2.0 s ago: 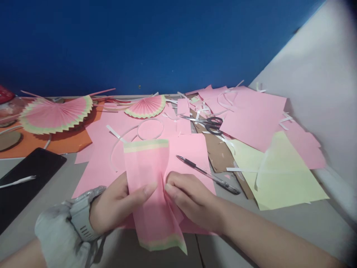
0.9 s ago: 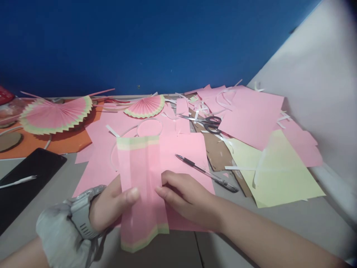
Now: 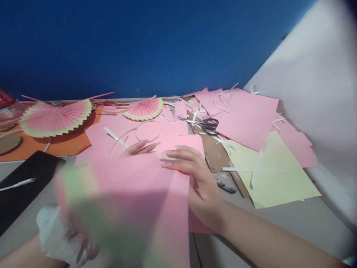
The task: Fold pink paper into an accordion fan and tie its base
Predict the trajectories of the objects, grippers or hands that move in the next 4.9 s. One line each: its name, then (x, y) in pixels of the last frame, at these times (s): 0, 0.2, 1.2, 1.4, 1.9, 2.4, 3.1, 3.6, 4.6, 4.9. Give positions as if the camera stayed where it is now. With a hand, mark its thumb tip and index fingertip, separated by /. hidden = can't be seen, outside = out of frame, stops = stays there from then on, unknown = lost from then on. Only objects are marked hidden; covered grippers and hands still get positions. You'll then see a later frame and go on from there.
pink paper with yellow-green edges: (139, 205) (152, 196) (166, 192) (168, 194) (165, 187) (167, 190) (167, 190) (166, 195) (162, 180) (162, 180)
right hand: (182, 175)/(165, 167) (184, 174)/(163, 173) (169, 185)/(150, 171) (162, 191)/(146, 187) (163, 177)/(149, 172) (162, 182)/(157, 189) (165, 183)/(161, 189) (165, 191)/(147, 185) (161, 178)/(152, 181) (159, 179)/(154, 183)

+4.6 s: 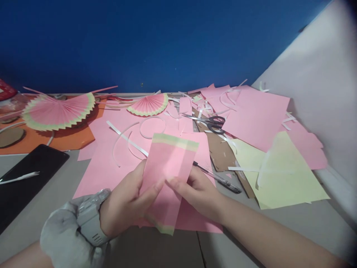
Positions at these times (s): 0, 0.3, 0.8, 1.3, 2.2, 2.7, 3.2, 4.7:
pink paper with yellow-green edges: (167, 179) (166, 179) (165, 186) (165, 191) (176, 176) (180, 167) (179, 164) (174, 179)
right hand: (167, 177)/(156, 179) (165, 177)/(159, 181) (167, 173)/(163, 178) (168, 174)/(162, 173) (204, 141)/(199, 152) (181, 155)/(181, 168) (190, 157)/(196, 165) (173, 170)/(163, 169)

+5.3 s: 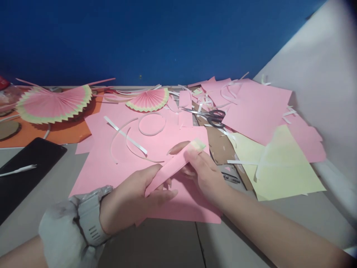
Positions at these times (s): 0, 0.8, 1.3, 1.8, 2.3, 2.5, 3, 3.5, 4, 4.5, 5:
pink paper with yellow-green edges: (172, 168) (171, 165) (173, 158) (165, 145) (166, 151) (168, 154) (175, 160) (174, 168) (171, 168) (171, 168) (174, 173)
left hand: (174, 186)/(169, 190) (164, 169)/(173, 174) (160, 161)/(159, 165) (143, 144)/(137, 149) (141, 144)/(137, 149) (143, 145)/(141, 149) (154, 156)/(162, 156) (155, 161)/(167, 158) (152, 161)/(161, 155) (150, 160)/(160, 156) (159, 167)/(167, 161)
right hand: (185, 148)/(169, 155) (170, 160)/(170, 163) (181, 149)/(189, 168) (197, 128)/(201, 138) (193, 144)/(194, 152) (199, 145)/(188, 146) (202, 146)/(189, 168) (199, 161)/(176, 154) (197, 159)/(175, 155) (196, 158)/(177, 153) (197, 166)/(177, 163)

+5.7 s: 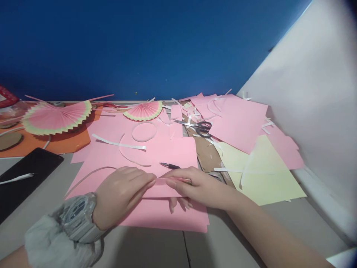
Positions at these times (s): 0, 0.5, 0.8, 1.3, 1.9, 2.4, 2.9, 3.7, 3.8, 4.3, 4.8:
pink paper with yellow-green edges: (160, 188) (163, 174) (162, 173) (158, 183) stops
left hand: (152, 184)/(155, 182) (145, 169)/(143, 170) (144, 170)/(141, 170) (153, 181)/(154, 181) (154, 179)/(152, 182) (151, 180)/(154, 178) (153, 178)/(151, 181) (145, 176)/(149, 177) (143, 177)/(148, 178) (136, 178)/(144, 179) (136, 178)/(138, 171)
right hand: (168, 181)/(154, 184) (180, 165)/(167, 165) (180, 168)/(175, 164) (168, 179)/(166, 179) (170, 177)/(169, 177) (165, 179)/(161, 178) (163, 176)/(165, 178) (170, 174)/(169, 176) (172, 174)/(170, 176) (182, 172)/(179, 178) (186, 172)/(181, 175)

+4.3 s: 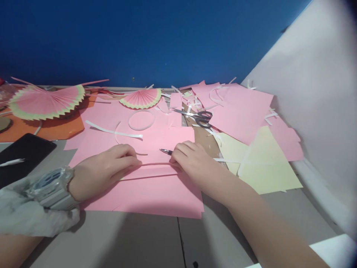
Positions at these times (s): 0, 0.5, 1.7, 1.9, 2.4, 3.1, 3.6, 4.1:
pink paper with yellow-green edges: (155, 170) (154, 170) (149, 167) (150, 165) (151, 169) (154, 181) (155, 179) (152, 179)
left hand: (133, 166)/(141, 168) (132, 167)/(135, 160) (120, 162)/(118, 167) (120, 161)/(119, 167) (140, 168)/(135, 167) (146, 175)/(148, 178) (143, 174)/(144, 179) (139, 171)/(140, 177)
right hand: (180, 162)/(176, 167) (184, 161)/(179, 165) (184, 156)/(183, 161) (185, 156)/(185, 162) (176, 158)/(176, 159) (163, 174)/(159, 173) (163, 173)/(163, 174) (167, 170)/(165, 172)

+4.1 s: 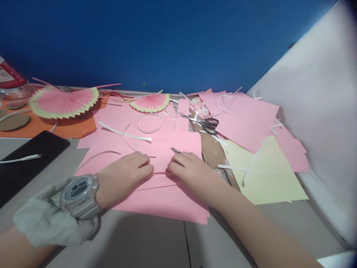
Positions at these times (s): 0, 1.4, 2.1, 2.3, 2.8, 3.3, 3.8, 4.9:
pink paper with yellow-green edges: (158, 180) (156, 176) (155, 172) (156, 172) (157, 169) (155, 163) (155, 161) (166, 179)
right hand: (173, 172)/(172, 175) (179, 166)/(179, 171) (181, 164)/(183, 168) (180, 163)/(183, 167) (182, 162)/(185, 164) (185, 161)/(187, 164) (189, 160)/(186, 165) (218, 142)/(178, 173)

